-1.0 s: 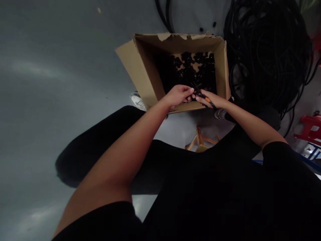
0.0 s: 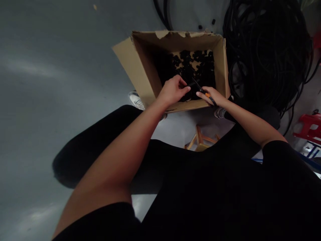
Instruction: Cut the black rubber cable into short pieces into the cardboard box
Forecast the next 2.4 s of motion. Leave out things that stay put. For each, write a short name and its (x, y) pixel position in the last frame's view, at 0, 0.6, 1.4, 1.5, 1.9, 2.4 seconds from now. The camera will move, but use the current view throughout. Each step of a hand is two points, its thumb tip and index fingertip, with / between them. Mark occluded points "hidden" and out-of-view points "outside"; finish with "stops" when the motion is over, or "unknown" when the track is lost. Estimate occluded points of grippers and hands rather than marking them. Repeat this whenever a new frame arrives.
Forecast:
left hand: (188, 90)/(183, 86) (187, 87)/(183, 89) (195, 91)/(187, 86) (196, 93)/(189, 87) (194, 90)/(188, 87) (192, 87)/(188, 89)
right hand: (190, 93)/(202, 95) (191, 97)/(201, 97) stops

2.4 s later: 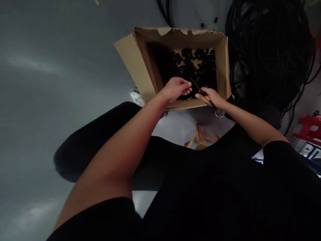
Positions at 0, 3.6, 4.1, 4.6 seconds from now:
black and orange scissors: (203, 93) (248, 117) (249, 114) (231, 112)
open cardboard box: (181, 67) (173, 69) (176, 67) (173, 66)
left hand: (193, 85)/(189, 87) (183, 110)/(177, 101) (182, 107)/(176, 101) (180, 108)/(175, 102)
right hand: (190, 95)/(202, 96) (246, 114)/(246, 113) (246, 114)/(247, 113) (225, 114)/(228, 112)

